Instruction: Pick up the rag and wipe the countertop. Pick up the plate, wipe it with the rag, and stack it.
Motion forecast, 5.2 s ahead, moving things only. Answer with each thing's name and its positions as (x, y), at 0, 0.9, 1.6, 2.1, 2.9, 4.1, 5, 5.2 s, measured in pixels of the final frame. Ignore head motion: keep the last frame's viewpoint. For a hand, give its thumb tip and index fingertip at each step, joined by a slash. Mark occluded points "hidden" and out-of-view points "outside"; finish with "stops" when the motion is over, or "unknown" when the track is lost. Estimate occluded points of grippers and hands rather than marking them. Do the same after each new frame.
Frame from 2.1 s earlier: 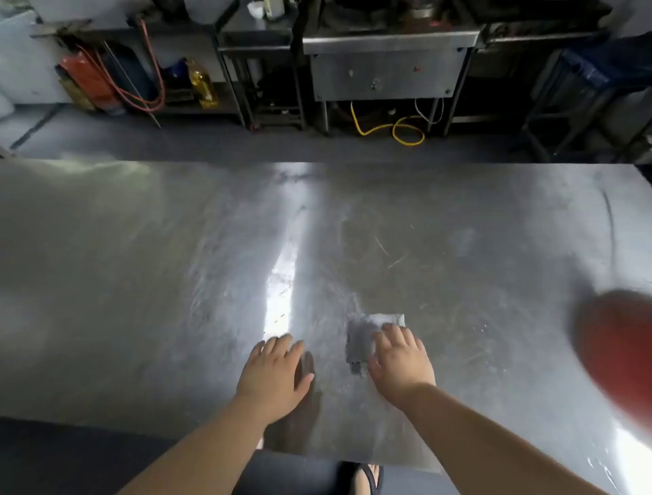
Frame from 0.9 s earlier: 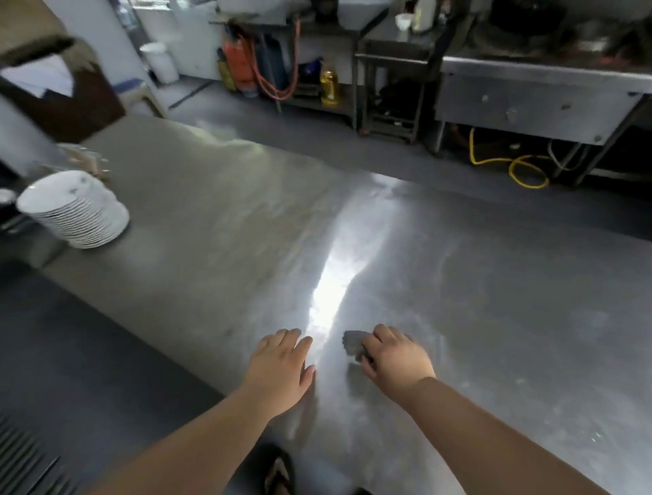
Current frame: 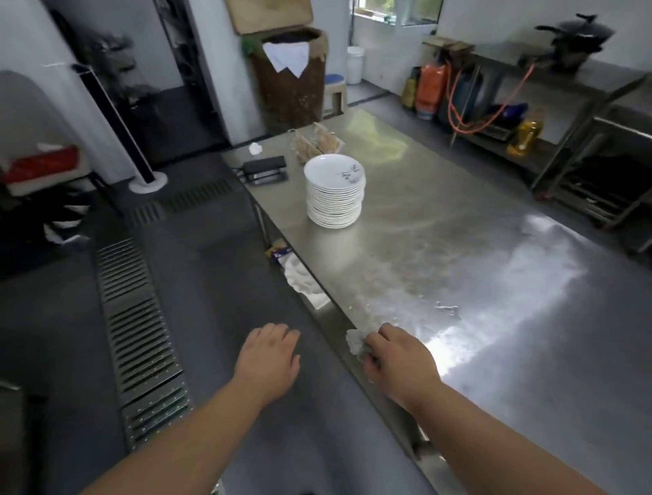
gray rag: (357, 342) (349, 231) (359, 204) (349, 200) (351, 209) (395, 283) (391, 235) (383, 225)
white plate with calligraphy: (334, 171) (334, 171) (334, 171) (331, 172) (322, 176) (395, 287) (395, 248) (400, 232)
left hand: (296, 361)/(292, 339) (284, 239)/(281, 227) (304, 161)/(304, 165) (312, 165)/(307, 168) (303, 171)/(310, 165) (358, 283)/(382, 275) (357, 243)/(387, 241) (364, 229)/(392, 225)
right hand: (370, 357)/(377, 356) (353, 238)/(360, 238) (357, 209)/(359, 210) (348, 202)/(349, 202) (354, 214)/(350, 207) (387, 294)/(403, 290) (358, 242)/(405, 232) (342, 239)/(385, 224)

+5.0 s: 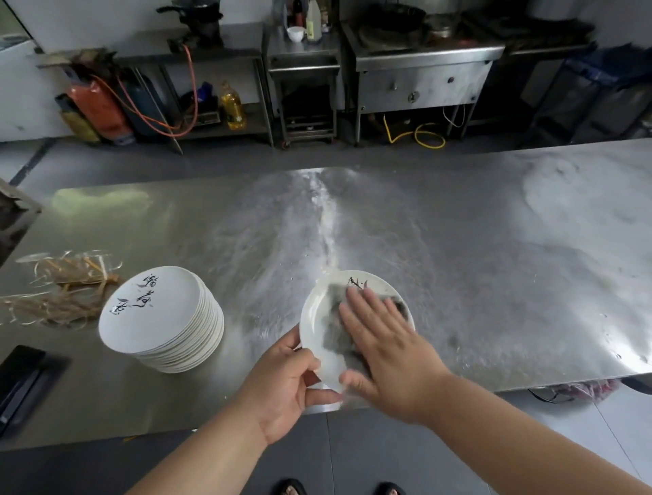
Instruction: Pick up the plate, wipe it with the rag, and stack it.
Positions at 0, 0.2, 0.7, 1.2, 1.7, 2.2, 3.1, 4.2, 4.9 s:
gray rag: (346, 325) (331, 327) (345, 337) (342, 354) (366, 302) (373, 320) (388, 306) (391, 282) (378, 330)
white plate with calligraphy: (357, 329) (348, 312) (341, 310) (344, 319) (353, 329) (341, 310) (358, 293) (358, 277) (335, 298)
left hand: (323, 370)/(340, 330) (316, 350)/(332, 314) (310, 347)/(324, 311) (311, 356)/(327, 322) (311, 364)/(332, 326) (307, 350)/(323, 313) (361, 361)/(367, 301) (337, 323)/(351, 273) (312, 325)/(326, 300)
right hand: (338, 375)/(343, 303) (323, 397)/(322, 319) (330, 405)/(341, 323) (336, 432)/(331, 346) (381, 312)/(371, 270) (377, 351)/(381, 291) (391, 329)/(397, 278) (386, 313)/(396, 259) (372, 371)/(383, 300)

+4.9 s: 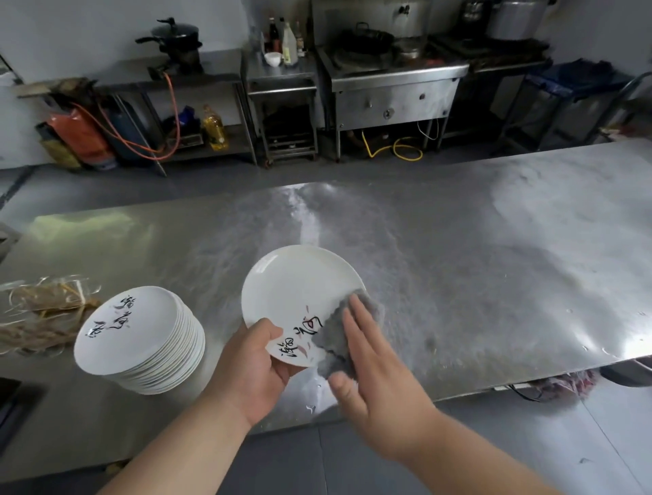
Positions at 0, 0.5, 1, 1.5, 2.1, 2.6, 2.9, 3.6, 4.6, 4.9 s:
gray rag: (339, 332) (338, 337) (378, 331) (377, 309) (305, 286) (308, 282) (311, 315) (298, 283) (349, 272) (349, 272)
white plate with calligraphy: (304, 305) (300, 313) (319, 327) (304, 308) (313, 317) (312, 320) (318, 326) (312, 348) (308, 294) (337, 329)
left hand: (282, 332)/(295, 308) (279, 336)/(290, 308) (267, 305)/(287, 349) (263, 303)/(281, 287) (276, 306)/(291, 278) (283, 310)/(298, 286) (291, 317)/(307, 287) (294, 328)/(311, 302) (274, 294)/(290, 269) (302, 301)/(317, 277)
right hand: (331, 370)/(346, 304) (339, 339)/(343, 304) (371, 296)/(365, 308) (390, 294)/(366, 271) (287, 359)/(298, 266) (295, 335)/(309, 252) (291, 395)/(301, 301) (285, 321)/(290, 257) (344, 298)/(351, 242) (353, 256)/(338, 238)

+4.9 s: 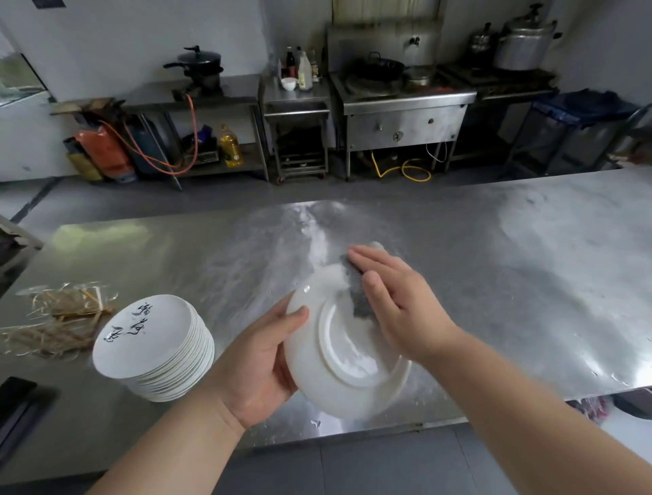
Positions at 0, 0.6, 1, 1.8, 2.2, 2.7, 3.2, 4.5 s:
gray rag: (360, 286) (364, 291) (368, 289) (352, 280) (357, 266) (349, 263) (364, 271) (403, 347)
white plate with calligraphy: (346, 340) (339, 325) (329, 307) (313, 285) (332, 313) (310, 283) (318, 298) (368, 355)
left hand: (315, 312)/(329, 290) (287, 307)/(302, 295) (291, 320)/(301, 290) (285, 284)/(304, 269) (289, 290)/(315, 279) (272, 280)/(295, 268) (278, 295)/(298, 281) (332, 345)/(333, 347)
right hand: (364, 271)/(350, 254) (366, 296)/(366, 259) (381, 279)/(369, 257) (345, 299)/(366, 249) (360, 262)/(351, 238) (340, 278)/(364, 230) (367, 253)/(356, 246) (407, 344)/(409, 355)

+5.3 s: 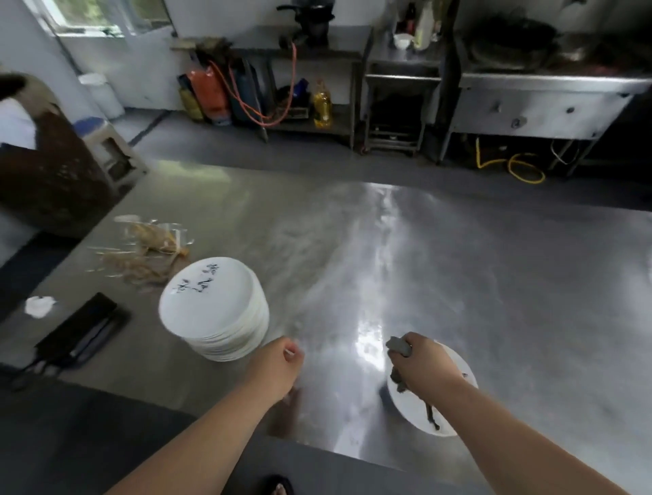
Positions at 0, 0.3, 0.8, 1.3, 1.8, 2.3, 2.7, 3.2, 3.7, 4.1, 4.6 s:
gray rag: (399, 352) (289, 323) (247, 296) (258, 288) (297, 265) (371, 311) (415, 352) (408, 383) (415, 390) (394, 383) (400, 385)
white plate with calligraphy: (206, 297) (206, 297) (206, 296) (208, 280) (267, 288) (385, 328) (416, 336) (420, 335) (418, 335) (408, 332) (394, 320)
left hand: (297, 353)/(295, 362) (195, 368)/(193, 380) (170, 294)/(156, 307) (167, 280)/(157, 285) (227, 302)/(250, 268) (330, 343)/(357, 308) (357, 342)/(386, 307) (365, 350)/(393, 309) (363, 354)/(388, 315) (354, 347)/(380, 311) (345, 339)/(367, 300)
right hand: (396, 354)/(397, 361) (283, 323)/(285, 329) (241, 295)/(246, 298) (249, 284)/(255, 286) (295, 291)/(305, 220) (304, 362)/(359, 286) (349, 437)/(358, 325) outside/(367, 363) (371, 485)/(381, 363) (366, 478)/(378, 363) (377, 447)/(395, 354)

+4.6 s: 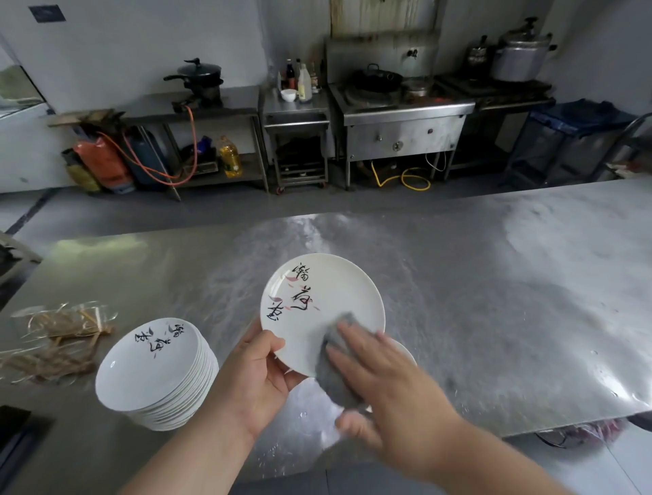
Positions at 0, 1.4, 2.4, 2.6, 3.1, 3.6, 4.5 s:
gray rag: (338, 362) (355, 328) (373, 311) (361, 310) (345, 332) (351, 305) (386, 334)
white plate with calligraphy: (323, 315) (319, 338) (329, 319) (322, 321) (316, 308) (312, 310) (315, 332)
left hand: (288, 343)/(298, 306) (275, 355)/(297, 325) (299, 343)/(308, 312) (290, 339)/(303, 318) (295, 336)/(300, 308) (281, 333)/(288, 305) (287, 363)/(293, 327)
right hand: (328, 412)/(331, 343) (346, 370)/(345, 312) (382, 307)/(358, 296) (369, 318)/(352, 291) (337, 355)/(339, 313) (350, 322)/(341, 297) (389, 302)/(383, 310)

